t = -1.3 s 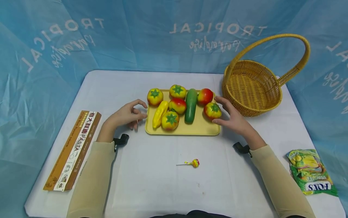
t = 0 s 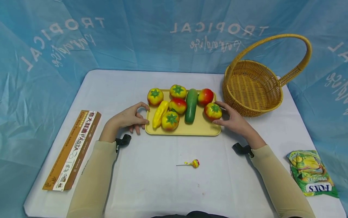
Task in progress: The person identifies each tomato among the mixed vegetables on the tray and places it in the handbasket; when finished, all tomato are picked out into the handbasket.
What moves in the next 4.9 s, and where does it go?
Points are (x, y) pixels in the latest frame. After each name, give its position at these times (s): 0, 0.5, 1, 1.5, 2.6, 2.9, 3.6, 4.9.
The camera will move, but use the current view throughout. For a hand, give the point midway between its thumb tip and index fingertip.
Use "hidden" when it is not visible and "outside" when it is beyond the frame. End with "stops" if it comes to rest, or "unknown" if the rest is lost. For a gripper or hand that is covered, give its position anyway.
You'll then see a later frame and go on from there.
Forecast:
red and yellow tomato: (213, 111) (213, 111) (213, 111) (211, 110) (249, 83) (257, 70) (253, 62) (240, 78)
right hand: (210, 112) (210, 111) (210, 111) (209, 110) (246, 83) (253, 71) (250, 61) (242, 71)

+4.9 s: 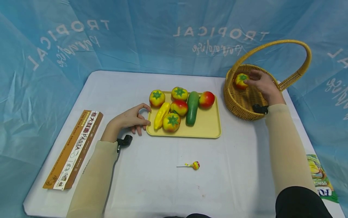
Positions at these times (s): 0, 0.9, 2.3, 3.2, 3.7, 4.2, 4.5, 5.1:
red and yellow tomato: (207, 100) (207, 100) (207, 100) (210, 98) (212, 97) (212, 98) (210, 97) (213, 92)
right hand: (243, 75) (257, 69) (200, 91) (203, 94) (206, 94) (206, 95) (205, 95) (208, 90)

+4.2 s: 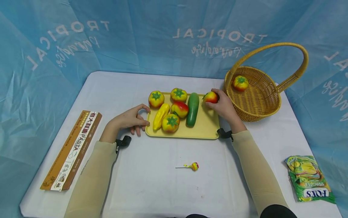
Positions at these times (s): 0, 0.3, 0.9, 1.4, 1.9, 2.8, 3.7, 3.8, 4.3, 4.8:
red and yellow tomato: (211, 99) (209, 98) (212, 93) (238, 86) (259, 77) (262, 76) (261, 78) (255, 86) stops
right hand: (205, 96) (204, 96) (207, 91) (233, 84) (257, 75) (258, 72) (258, 74) (258, 74) (258, 71) (261, 67)

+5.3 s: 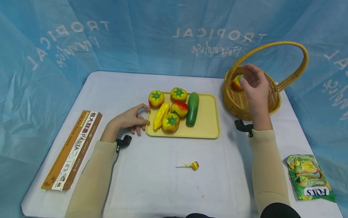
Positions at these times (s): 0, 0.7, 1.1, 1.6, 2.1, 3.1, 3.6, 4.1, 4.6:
red and yellow tomato: (179, 109) (179, 109) (179, 109) (180, 108) (180, 109) (181, 109) (180, 108) (187, 98) (218, 84)
right hand: (237, 72) (190, 92) (178, 104) (175, 108) (177, 108) (177, 108) (177, 108) (185, 98) (217, 84)

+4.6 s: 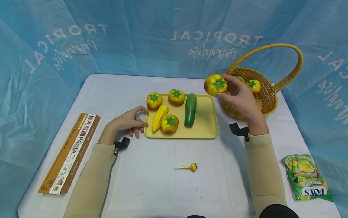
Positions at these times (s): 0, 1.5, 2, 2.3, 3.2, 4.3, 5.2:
red and yellow tomato: (215, 85) (236, 90) (236, 91) (235, 95) stops
right hand: (214, 85) (235, 89) (234, 91) (234, 91) (236, 81) (171, 115) (166, 123)

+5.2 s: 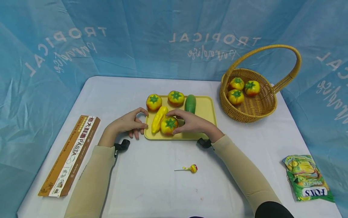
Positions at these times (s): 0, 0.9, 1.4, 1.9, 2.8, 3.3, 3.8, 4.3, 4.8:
red and yellow tomato: (169, 125) (169, 126) (176, 116) (204, 98) (255, 89) (255, 93) (255, 94) (252, 99) (252, 99)
right hand: (166, 124) (164, 126) (172, 116) (200, 96) (251, 85) (251, 89) (251, 90) (251, 89) (259, 83)

